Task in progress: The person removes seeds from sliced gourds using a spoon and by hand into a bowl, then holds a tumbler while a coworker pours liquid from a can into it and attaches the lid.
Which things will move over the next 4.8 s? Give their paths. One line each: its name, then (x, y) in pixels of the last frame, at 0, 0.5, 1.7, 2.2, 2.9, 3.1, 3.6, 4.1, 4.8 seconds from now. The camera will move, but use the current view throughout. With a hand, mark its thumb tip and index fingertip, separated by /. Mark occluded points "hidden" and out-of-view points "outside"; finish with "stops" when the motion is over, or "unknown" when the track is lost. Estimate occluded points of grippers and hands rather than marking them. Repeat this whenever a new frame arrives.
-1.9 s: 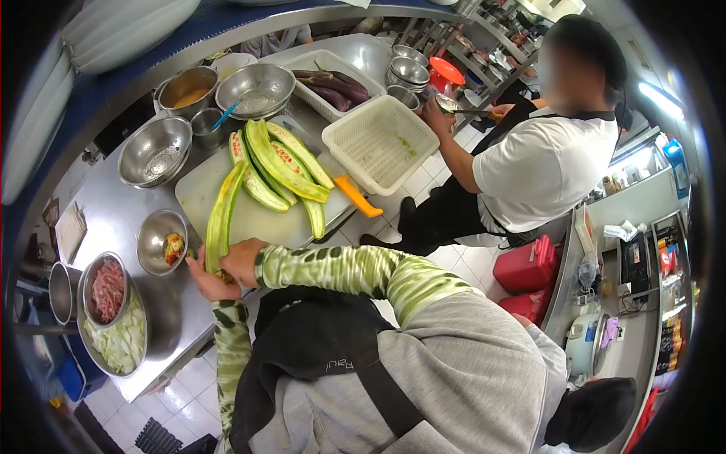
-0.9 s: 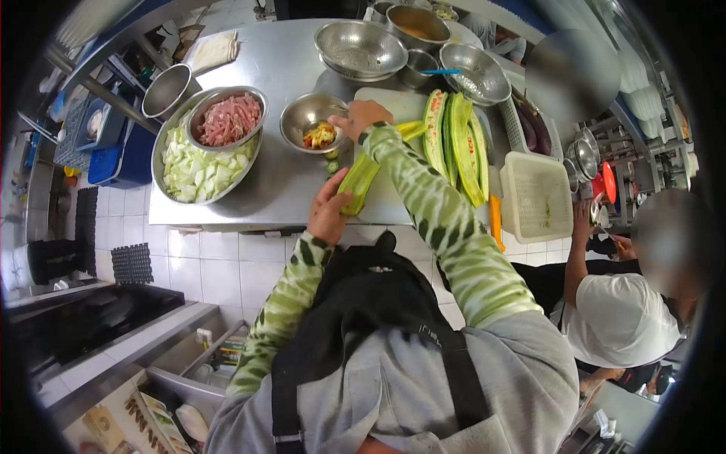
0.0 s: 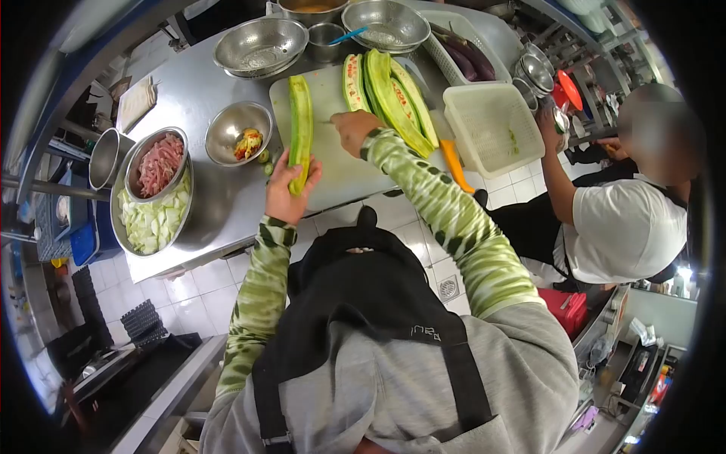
yellow-green gourd half: (301, 131) (300, 127) (311, 117) (318, 101) (320, 108) (323, 97) (323, 104) stops
green gourd half with red seeds: (353, 89) (353, 89) (353, 89) (353, 89) (353, 89) (353, 89) (353, 89) (360, 89) (355, 103)
metal spoon: (328, 120) (302, 152) (317, 146) (348, 147) (396, 152) (417, 158) (435, 140) (486, 134) (453, 132)
left hand: (295, 166)/(299, 147) (284, 162)/(285, 147) (290, 144)/(301, 134) (272, 135)/(271, 117) (324, 170)/(315, 128) (328, 149)/(317, 114) (373, 130)/(348, 110) (379, 121)/(350, 98) (370, 135)/(356, 126)
right hand: (345, 132)/(339, 130) (317, 155)/(319, 155) (323, 153)/(327, 162) (275, 143)/(278, 152) (401, 160)/(395, 166) (421, 171)/(414, 172) (442, 152)/(433, 150) (493, 145)/(485, 144) (463, 145)/(453, 142)

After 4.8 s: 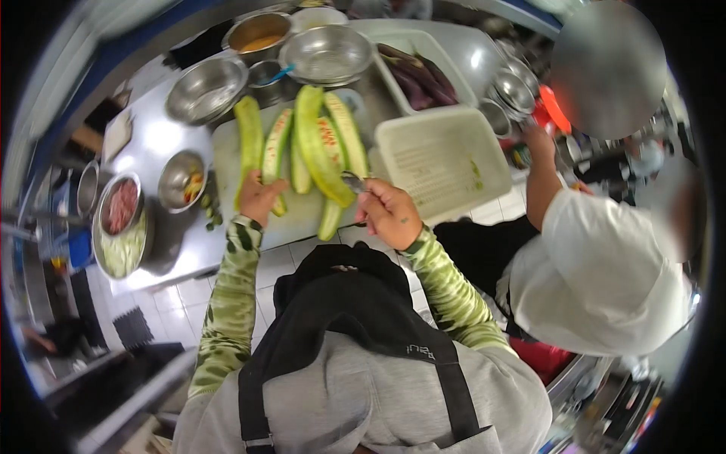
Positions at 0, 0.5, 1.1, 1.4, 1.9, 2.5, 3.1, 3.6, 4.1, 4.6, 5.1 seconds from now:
green gourd half with red seeds: (275, 151) (267, 180) (268, 177) (243, 191) (207, 136) (179, 152) (195, 137) (187, 129) (194, 126) (185, 131) (178, 135)
metal spoon: (354, 184) (311, 178) (272, 174) (255, 173) hidden hidden hidden hidden hidden hidden hidden
left hand: (283, 185)/(275, 174) (274, 216)/(259, 189) (272, 219)/(259, 190) (246, 226)/(232, 193) (196, 171)/(196, 132) (166, 178)/(173, 144) (183, 162)/(188, 133) (167, 163)/(172, 138) (159, 148)/(173, 130) (153, 153)/(164, 139) (150, 151)/(163, 139)
right hand: (364, 199)/(355, 195) (285, 161)/(286, 154) (285, 189)/(278, 182) (260, 179)/(254, 172) (227, 140)/(225, 127) (195, 153)/(198, 142) (207, 149)/(215, 140) (186, 156)/(194, 148) (180, 159)/(187, 151) (166, 174)/(172, 166) (155, 194)/(157, 183)

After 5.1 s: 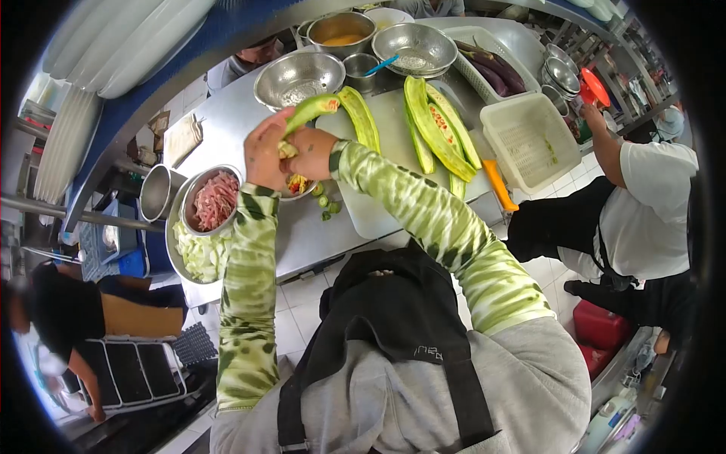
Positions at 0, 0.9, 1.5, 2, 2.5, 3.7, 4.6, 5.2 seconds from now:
green gourd half with red seeds: (306, 111) (298, 127) (334, 162) (337, 157) (346, 136) (366, 139) (363, 135) (335, 112)
left hand: (280, 124)/(294, 113) (255, 157)/(269, 138) (301, 186)/(312, 168) (317, 169)/(325, 153) (320, 147)/(332, 132) (316, 163)/(314, 144) (328, 167)/(336, 156) (304, 151)/(303, 136)
right hand: (285, 172)/(282, 163) (336, 147)/(335, 142) (380, 145)/(376, 139) (362, 162)/(359, 155) (343, 189)/(343, 185) (367, 120)/(372, 133) (374, 172)/(372, 165) (308, 164)/(311, 159)

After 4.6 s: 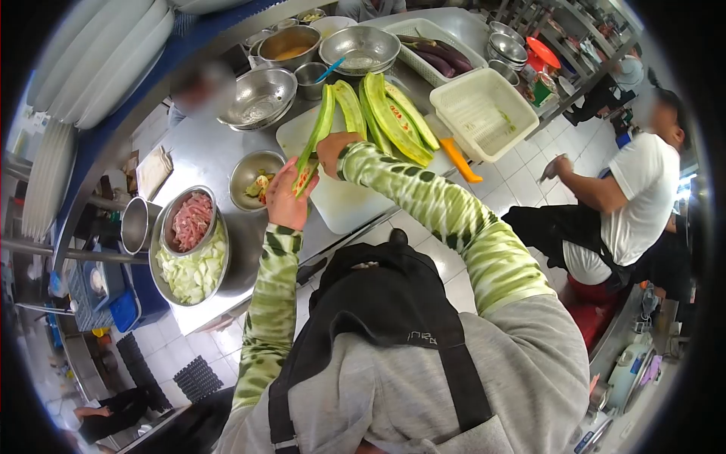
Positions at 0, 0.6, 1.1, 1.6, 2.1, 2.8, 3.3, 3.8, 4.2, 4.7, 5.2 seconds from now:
green gourd half with red seeds: (319, 134) (290, 118) (272, 124) (236, 124) (242, 136) (257, 137) (252, 125) (218, 135) (285, 135) (320, 130) (321, 140)
metal spoon: hidden hidden hidden (249, 166) hidden hidden hidden hidden (319, 158) (343, 173) (369, 190)
left hand: (291, 168)/(297, 158) (267, 158)/(265, 145) (232, 155)/(242, 147) (206, 154)/(215, 145) (221, 170)/(224, 157) (238, 163)/(241, 149) (226, 156)/(234, 143) (200, 163)/(204, 151) (263, 164)/(267, 151) (327, 165)/(317, 156) (511, 163)/(508, 151)
right hand: (335, 166)/(333, 161) (272, 170)/(275, 165) (253, 188)/(250, 183) (251, 184)/(252, 181) (263, 136)/(263, 128) (273, 134)/(279, 127) (245, 187)/(246, 183) (259, 180)/(265, 178) (322, 174)/(322, 170) (361, 172)/(357, 154) (577, 198)/(576, 186)

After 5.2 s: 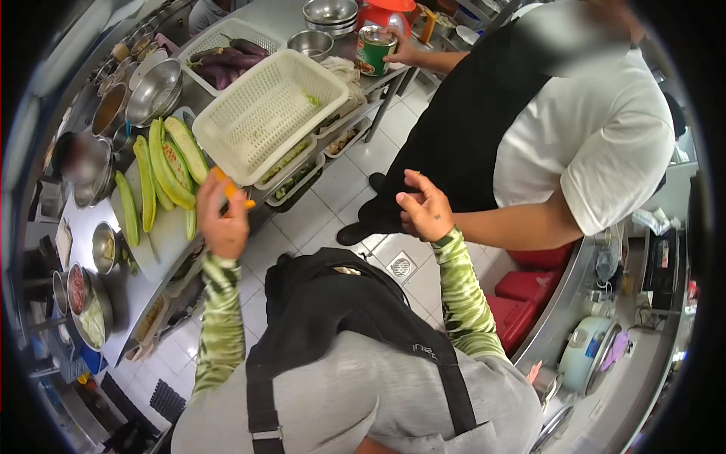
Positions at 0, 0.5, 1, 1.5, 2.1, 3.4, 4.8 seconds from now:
left hand: (238, 195)/(227, 182) (313, 146)/(282, 95) (295, 91)/(278, 48) (396, 67)/(401, 27) (500, 35)/(497, 31) (377, 18)/(374, 24) outside
right hand: (400, 196)/(407, 174) (415, 124)/(432, 95) (419, 76)/(455, 65) (457, 103)/(500, 100) (473, 138)/(483, 146) outside outside

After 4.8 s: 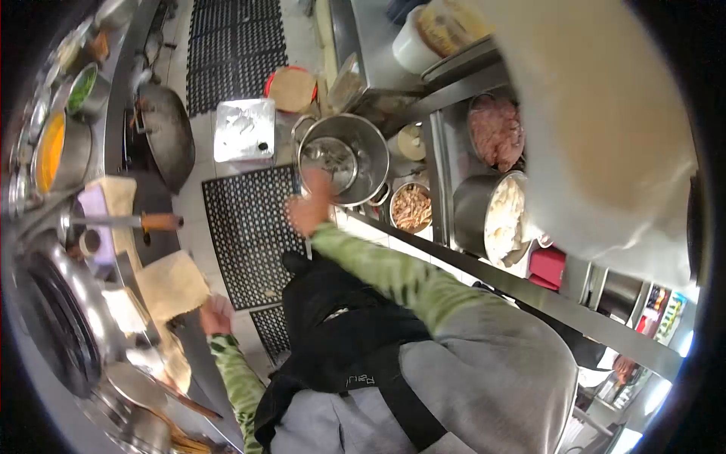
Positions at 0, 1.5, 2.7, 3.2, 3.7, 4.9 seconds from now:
beige steel tumbler: (412, 145) (422, 292) (554, 366) (561, 339) (563, 335) (566, 330)
cream tumbler lid: (413, 140) (434, 293) (573, 384) (606, 409) (597, 416) (595, 414)
left hand: (206, 297)/(209, 294) (375, 226)/(385, 241) (542, 337)/(535, 348) (555, 325)/(551, 335) (557, 322)/(554, 331) (560, 319)/(556, 326)
right hand: (291, 196)/(303, 173) (436, 305)/(461, 282) (546, 382)/(572, 367) (559, 442)/(570, 431) outside/(568, 441) outside/(568, 441)

